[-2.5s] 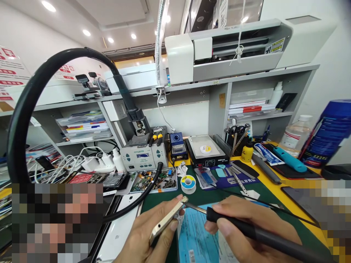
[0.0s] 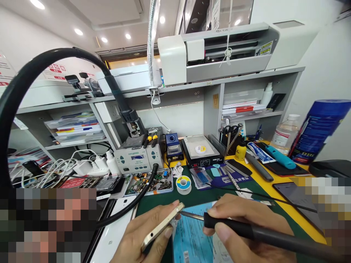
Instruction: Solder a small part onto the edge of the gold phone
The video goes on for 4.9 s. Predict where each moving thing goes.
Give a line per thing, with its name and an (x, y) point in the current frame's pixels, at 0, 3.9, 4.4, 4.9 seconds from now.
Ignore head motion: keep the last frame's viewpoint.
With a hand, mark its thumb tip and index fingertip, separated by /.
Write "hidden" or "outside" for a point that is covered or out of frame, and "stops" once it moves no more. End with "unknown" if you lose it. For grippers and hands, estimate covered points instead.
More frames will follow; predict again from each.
black soldering iron: (247, 231) hidden (239, 230) (228, 209)

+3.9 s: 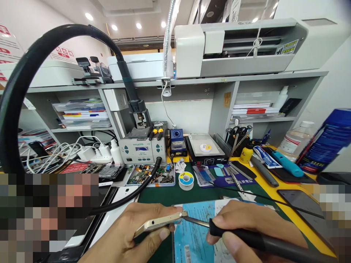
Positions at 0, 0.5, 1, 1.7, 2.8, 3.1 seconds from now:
gold phone with white back: (157, 225) (157, 223) (156, 221) (157, 221) (156, 221) (152, 211)
black soldering iron: hidden (253, 231) (242, 209) (250, 227) (252, 232) (248, 214)
left hand: (164, 231)/(180, 212) (167, 231)/(182, 213) (164, 226)/(177, 207) (166, 228)/(183, 211) (164, 229)/(179, 212) (160, 214)/(171, 204)

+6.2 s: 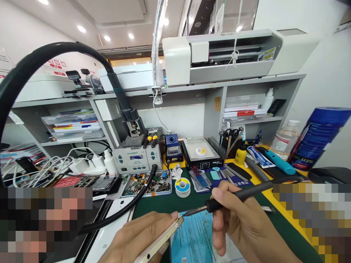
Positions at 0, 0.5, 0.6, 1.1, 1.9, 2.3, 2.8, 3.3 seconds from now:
gold phone with white back: hidden (162, 244) (162, 244) (159, 245) (151, 257) outside outside outside
black soldering iron: (237, 197) (239, 196) (238, 196) (234, 204) (232, 210) (233, 217) (233, 219) (234, 221)
right hand: (210, 186)/(220, 207) (213, 185)/(224, 207) (213, 187)/(224, 208) (214, 200)/(210, 205) (213, 212)/(209, 210) (217, 230)/(210, 225) (214, 234)/(210, 231) (216, 243)/(211, 239)

